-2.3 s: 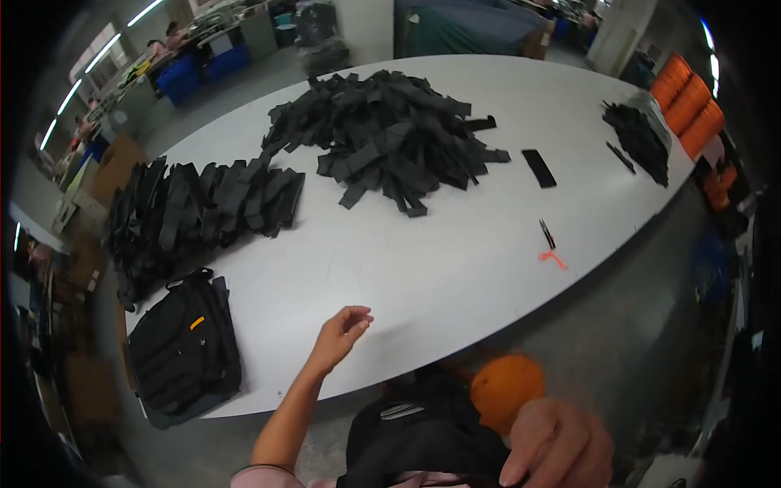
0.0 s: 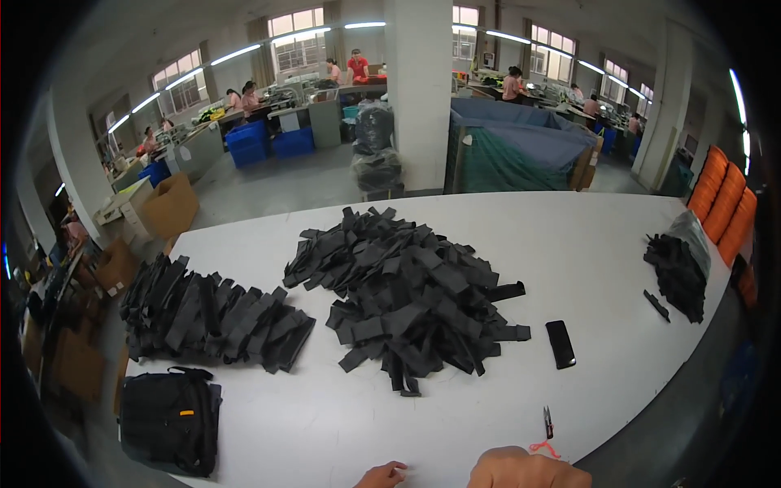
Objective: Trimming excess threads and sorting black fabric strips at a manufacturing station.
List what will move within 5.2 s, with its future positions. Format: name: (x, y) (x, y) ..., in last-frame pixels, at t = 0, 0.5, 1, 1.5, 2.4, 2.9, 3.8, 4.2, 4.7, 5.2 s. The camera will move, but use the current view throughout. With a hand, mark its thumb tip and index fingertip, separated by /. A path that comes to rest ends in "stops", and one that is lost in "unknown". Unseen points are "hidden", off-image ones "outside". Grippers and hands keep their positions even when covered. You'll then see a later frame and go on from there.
thread snips with orange cord: (548, 425) (548, 425) (548, 425) (548, 425) (548, 425) (546, 425) (484, 364) (456, 361) (456, 367) (470, 392)
bunch of black fabric strips: hidden hidden hidden hidden hidden hidden hidden hidden (446, 366) (451, 395)
left hand: (405, 474)/(403, 471) (401, 474)/(400, 464) (408, 487)/(410, 479) (396, 483)/(401, 475) outside (395, 486)/(397, 484) (398, 486)/(399, 480) (391, 486)/(392, 479) (397, 485)/(397, 482) (403, 468)/(406, 462)
right hand: outside outside outside outside (551, 414)/(556, 409) (541, 419)/(552, 414) (481, 354)/(483, 351) (452, 358)/(456, 348) (444, 361)/(457, 345) (455, 402)/(464, 398)

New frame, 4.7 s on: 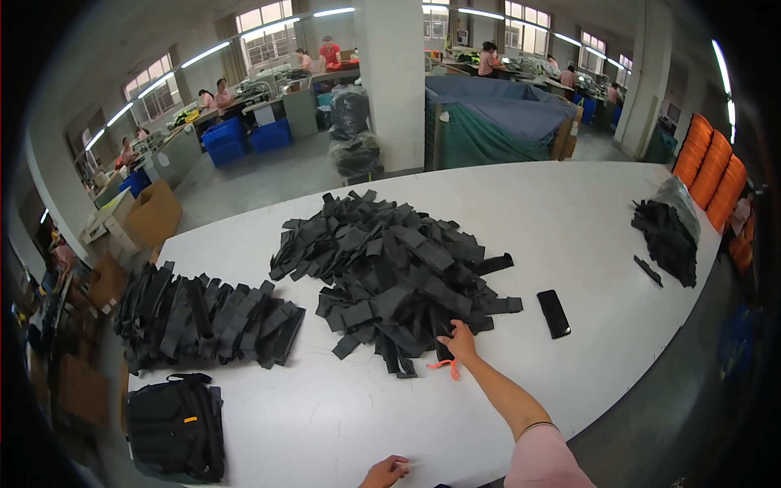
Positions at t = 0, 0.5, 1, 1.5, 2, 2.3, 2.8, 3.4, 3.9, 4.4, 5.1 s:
thread snips with orange cord: (454, 344) (468, 371) (446, 447) (431, 462) (420, 462) (435, 446) (440, 438) (538, 432) (574, 380) (441, 408) (410, 407)
bunch of black fabric strips: (444, 344) (451, 373) (426, 440) (414, 443) (411, 444) (409, 445) (407, 449) (399, 442) (384, 454) (371, 445) (366, 443)
left hand: (406, 468)/(406, 465) (410, 451)/(412, 444) (422, 440)/(429, 435) (399, 434)/(411, 434) (409, 436)/(415, 442) (411, 437)/(418, 442) (404, 441)/(410, 443) (402, 436)/(407, 431) (394, 444)/(390, 438) (359, 432)/(373, 428) (355, 431)/(371, 430)
right hand: (442, 339)/(454, 322) (455, 380)/(464, 375) (431, 445)/(438, 445) (414, 449)/(418, 450) (412, 457)/(408, 454) (425, 441)/(418, 440) (422, 440)/(414, 441) (503, 424)/(497, 423) (529, 374)/(519, 374) (427, 415)/(429, 399) (398, 416)/(389, 409)

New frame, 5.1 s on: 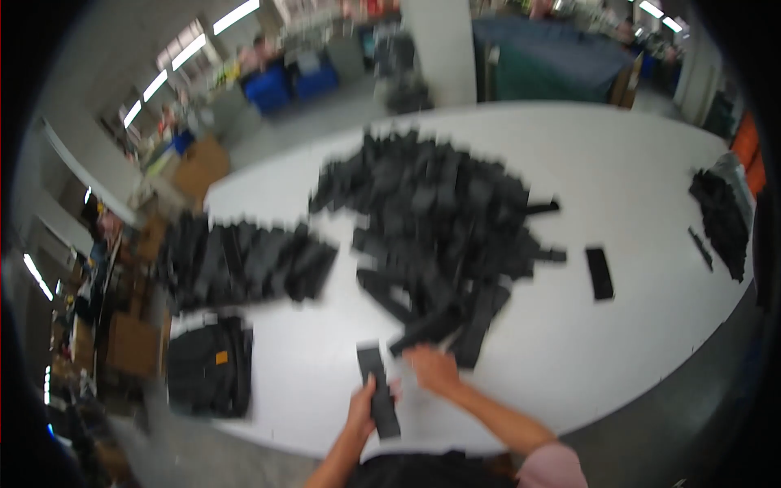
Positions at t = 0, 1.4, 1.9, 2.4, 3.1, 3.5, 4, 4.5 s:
thread snips with orange cord: (417, 359) (454, 344) (453, 360) (421, 390) (439, 399) (459, 372) (485, 366) (488, 405)
bunch of black fabric strips: (378, 390) (391, 397) (344, 414) (325, 415) (298, 415) (325, 417) (343, 409) (349, 411)
left hand: (369, 376)/(386, 377) (398, 392)/(402, 384) (339, 404)/(350, 405) outside (308, 422)/(323, 420) (332, 410)/(339, 414) (348, 398)/(358, 399) (354, 403)/(364, 396)
right hand: (415, 365)/(407, 356) (445, 355)/(443, 352) (453, 361)/(449, 353) (414, 395)/(406, 392) (434, 400)/(431, 402) (453, 384)/(458, 363) (474, 382)/(480, 364) (476, 404)/(483, 394)

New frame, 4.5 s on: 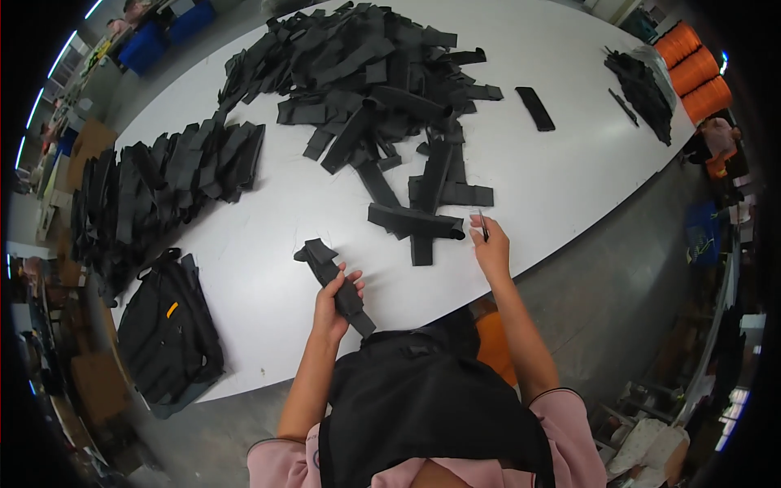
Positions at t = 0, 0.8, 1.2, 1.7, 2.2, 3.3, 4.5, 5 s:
thread snips with orange cord: (483, 228) (460, 169) (460, 182) (404, 271) (620, 142) (407, 273) (388, 247) (410, 193)
bunch of black fabric strips: (338, 288) (335, 243) (362, 244) (344, 253) (355, 260) (351, 278) (353, 284) (322, 273)
left hand: (341, 273)/(346, 265) (342, 230)/(350, 227) (370, 237)/(384, 242) (354, 254)/(372, 257) (378, 265)/(371, 253) (358, 268)/(369, 262) (361, 276)/(364, 270) (326, 260)/(326, 252)
right hand: (471, 231)/(474, 219) (441, 172)/(450, 171) (435, 196)/(433, 193) (389, 267)/(387, 286) (611, 139)/(607, 149) (394, 287)/(390, 273) (393, 255)/(387, 247) (399, 199)/(400, 188)

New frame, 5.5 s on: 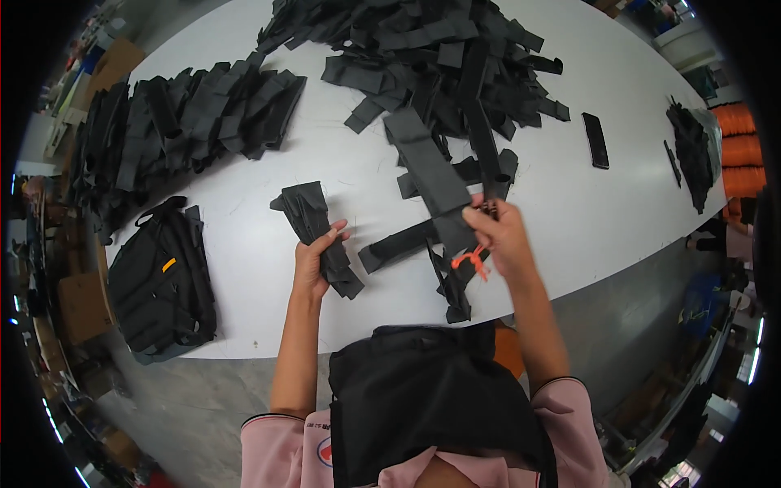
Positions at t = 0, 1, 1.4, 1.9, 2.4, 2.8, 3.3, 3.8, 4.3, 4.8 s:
thread snips with orange cord: (488, 212) (425, 222) (411, 241) (457, 162) (479, 211) (422, 249) (414, 285) (375, 219) (346, 213) (354, 133)
bunch of black fabric strips: (320, 239) (329, 242) (310, 262) (309, 262) (361, 221) (362, 224) (346, 247) (305, 260) (300, 268) (281, 258)
black fabric strip: hidden (420, 174) (420, 174) (409, 150) (449, 168) (392, 242) hidden hidden hidden hidden
left hand: (334, 231)/(332, 220) (330, 228)/(337, 214) (304, 248)/(311, 239) (315, 252)/(317, 245) (368, 205)/(380, 206) (365, 213)/(381, 206) (346, 247)/(365, 231) (290, 259)/(314, 233) (287, 270)/(312, 242) (269, 258)/(285, 240)
right hand: (467, 211)/(465, 207) (409, 235)/(408, 230) (393, 246)/(391, 239) (451, 167)/(455, 138) (463, 206)/(471, 215) (406, 256)/(414, 264) (401, 294)/(405, 305) (387, 230)/(383, 209) (358, 223)/(350, 211) (348, 139)/(355, 122)

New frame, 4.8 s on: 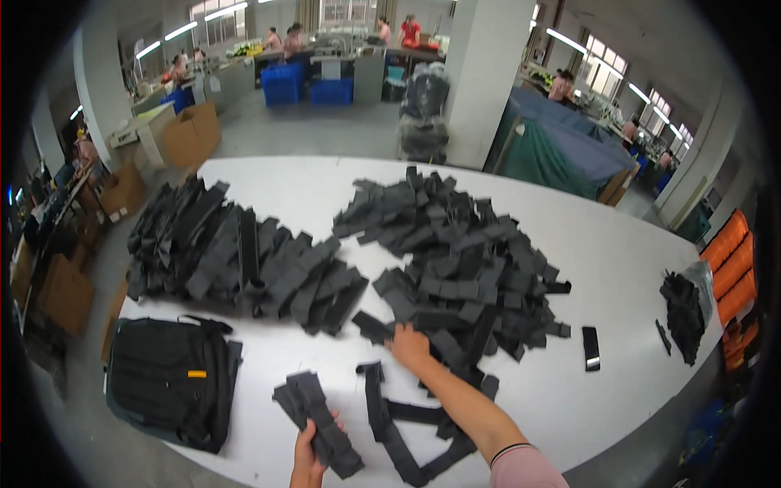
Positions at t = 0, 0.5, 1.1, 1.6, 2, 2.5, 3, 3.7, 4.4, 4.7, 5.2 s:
thread snips with orange cord: (397, 339) hidden hidden (443, 421) (396, 405) (388, 399) (383, 405) (428, 370) (395, 440) (415, 412) (418, 407)
bunch of black fabric strips: (318, 423) (364, 355) (401, 450) (353, 437) (349, 432) (336, 433) (331, 434) (351, 369) (370, 425) (369, 417) (363, 416)
black fabric strip: (384, 333) (363, 324) hidden hidden hidden hidden hidden hidden hidden hidden hidden
black fabric strip: hidden (423, 376) (417, 373) (413, 371) (413, 371) (413, 371) (413, 371) (411, 362) (382, 426) hidden hidden
left hand: (310, 420)/(324, 410) (375, 374)/(359, 340) (419, 468)/(424, 422) (353, 440)/(363, 428) (343, 427)/(358, 420) (326, 429)/(346, 421) (323, 434)/(339, 425) (365, 385)/(362, 363) (375, 426)/(383, 424) (370, 416)/(378, 411) (365, 420)/(374, 413)
right hand: (391, 343)/(399, 329) (444, 398)/(436, 367) (445, 444)/(435, 435) (433, 427)/(442, 411) (401, 406)/(400, 400) (393, 403)/(391, 395) (394, 410)/(389, 404) (416, 363)/(418, 377) (386, 442)/(389, 432) (419, 421)/(423, 406) (419, 414)/(421, 404)

